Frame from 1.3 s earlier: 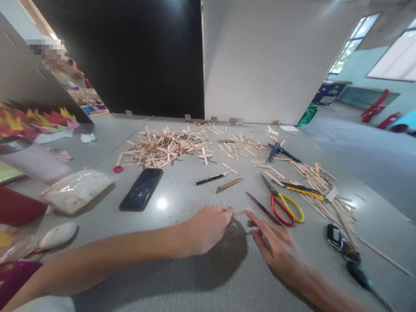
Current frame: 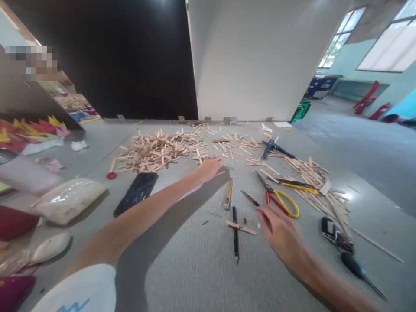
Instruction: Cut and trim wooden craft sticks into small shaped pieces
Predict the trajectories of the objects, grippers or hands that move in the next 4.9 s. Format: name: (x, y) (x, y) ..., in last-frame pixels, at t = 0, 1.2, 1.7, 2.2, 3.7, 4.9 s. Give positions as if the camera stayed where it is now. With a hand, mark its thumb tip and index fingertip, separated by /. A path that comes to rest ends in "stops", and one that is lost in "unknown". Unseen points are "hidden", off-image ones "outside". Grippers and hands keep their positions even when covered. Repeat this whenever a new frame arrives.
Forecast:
scissors with red and yellow handles: (274, 195) hidden (264, 246) (265, 247) hidden (260, 246)
wooden craft stick: hidden (246, 195) (257, 219) (258, 220) (258, 217) (253, 218)
left hand: (226, 172)/(225, 165) (232, 201)/(235, 208) (241, 227)/(246, 238) (242, 230)/(246, 239) (245, 223)/(245, 239) (244, 222)/(239, 241)

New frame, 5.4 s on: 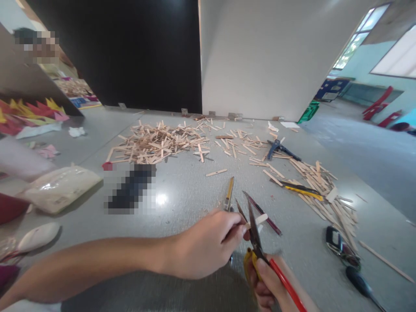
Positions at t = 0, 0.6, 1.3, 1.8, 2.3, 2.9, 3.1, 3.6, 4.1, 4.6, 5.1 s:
scissors with red and yellow handles: (262, 250) (263, 245) (275, 202) (279, 199) stops
wooden craft stick: (252, 224) (251, 204) (236, 177) (249, 206) (252, 217) (252, 211) (253, 211) (254, 215) (253, 218) (250, 229) (250, 235)
wooden craft stick: (216, 172) (216, 172) (216, 172) (216, 172) (218, 181) (240, 195) (241, 194) (242, 198) (240, 201) (244, 219) (243, 221)
left hand: (245, 228)/(236, 246) (243, 212)/(233, 230) (227, 183)/(217, 195) (227, 182)/(222, 197) (222, 179)/(220, 175) (240, 200)/(246, 203) (239, 201)/(246, 195) (235, 205)/(244, 205) (230, 212)/(243, 199) (228, 235)/(247, 216) (225, 236)/(245, 215)

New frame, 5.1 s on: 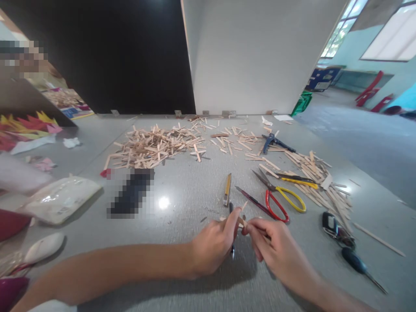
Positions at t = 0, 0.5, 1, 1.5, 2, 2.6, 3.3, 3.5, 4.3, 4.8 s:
wooden craft stick: (249, 226) (247, 226) (248, 229) (248, 226) (248, 225) (250, 227) (289, 225) (260, 211) (250, 217) (250, 214)
wooden craft stick: (240, 213) (239, 213) (240, 215) (245, 215) (246, 216) (245, 215) (226, 205) (230, 197) (228, 194) (226, 189)
left hand: (227, 230)/(243, 208) (228, 231)/(243, 206) (228, 232)/(241, 208) (239, 236)/(249, 206) (248, 221)/(247, 233) (257, 222)/(247, 230) (246, 219)/(232, 217) (245, 199)/(234, 200) (239, 209)/(233, 199) (234, 202)/(233, 195)
right hand: (241, 224)/(253, 247) (240, 221)/(253, 247) (237, 223)/(249, 246) (241, 221)/(255, 245) (247, 222)/(252, 241) (241, 227)/(249, 248) (268, 217)/(276, 240) (259, 209)/(255, 218) (279, 197)/(280, 202) (256, 209)/(254, 217)

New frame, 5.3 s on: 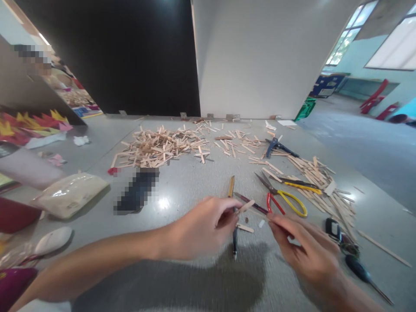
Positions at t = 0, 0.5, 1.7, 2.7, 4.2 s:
wooden craft stick: hidden hidden (272, 219) hidden (263, 225)
wooden craft stick: (244, 208) (244, 221) (247, 213) (246, 205) (246, 218)
left hand: (238, 220)/(242, 227) (240, 234)/(241, 242) (255, 219)/(254, 228) (248, 213)/(251, 218) (259, 211)/(249, 222)
right hand: (275, 219)/(265, 221) (273, 241)/(251, 232) (265, 224)/(262, 238) (268, 212)/(250, 218) (270, 224)/(256, 228)

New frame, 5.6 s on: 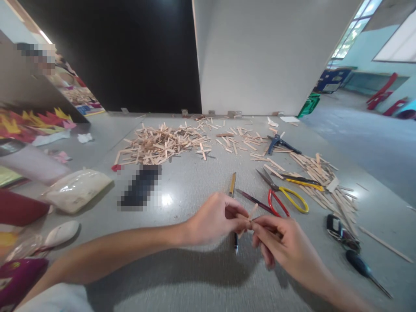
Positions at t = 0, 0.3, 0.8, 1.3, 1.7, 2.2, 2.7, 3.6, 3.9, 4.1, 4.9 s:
wooden craft stick: (251, 222) (250, 222) (248, 217) (248, 222) (248, 220) (246, 223) (253, 237) (255, 212) (252, 219) (251, 223) (247, 214)
wooden craft stick: (248, 220) (249, 221) (247, 217) (249, 223) (249, 221) (249, 222) (256, 239) (252, 210) (250, 219) (251, 223) (248, 210)
left hand: (255, 227)/(248, 232) (258, 229)/(249, 233) (265, 230)/(249, 226) (268, 235)/(250, 229) (260, 236)/(249, 224) (259, 237)/(244, 224) (242, 240)/(260, 230) (257, 219)/(253, 212) (265, 228)/(254, 226) (269, 237)/(254, 234) (250, 220)/(246, 216)
right hand: (246, 224)/(251, 244) (249, 221)/(253, 241) (250, 219)/(250, 236) (251, 221)/(254, 243) (252, 221)/(253, 242) (247, 222)/(251, 240) (260, 233)/(268, 254) (257, 214)/(257, 229) (248, 220)/(253, 237) (246, 223)/(252, 243) (257, 210)/(251, 221)

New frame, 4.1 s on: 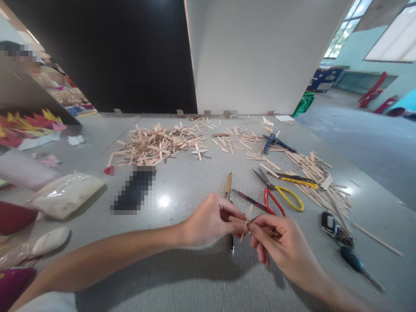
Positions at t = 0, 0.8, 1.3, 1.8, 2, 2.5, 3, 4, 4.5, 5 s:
wooden craft stick: (244, 224) (244, 224) (241, 202) (258, 200) (256, 201) (249, 209) (253, 213) (258, 230) (254, 225) (249, 223)
wooden craft stick: (246, 224) (242, 214) (228, 192) (241, 204) (241, 207) (249, 211) (252, 217) (256, 232) (255, 230) (252, 230)
wooden craft stick: (247, 224) (244, 210) (232, 186) (238, 212) (239, 215) (245, 226) (252, 210) (255, 220) (253, 216) (249, 217)
left hand: (265, 237)/(250, 234) (246, 220)/(242, 217) (233, 191)/(238, 198) (239, 205)/(255, 210) (238, 210)/(256, 213) (247, 213)/(247, 212) (259, 215)/(247, 200) (264, 226)/(248, 222) (260, 236)/(253, 233) (251, 231)/(242, 240)
right hand: (241, 224)/(248, 243) (253, 210)/(247, 221) (253, 210)/(245, 214) (270, 207)/(266, 202) (267, 211)/(266, 208) (252, 218)/(256, 226) (254, 217)/(259, 225) (253, 235)/(253, 243) (252, 224)/(253, 238) (246, 228)/(250, 238)

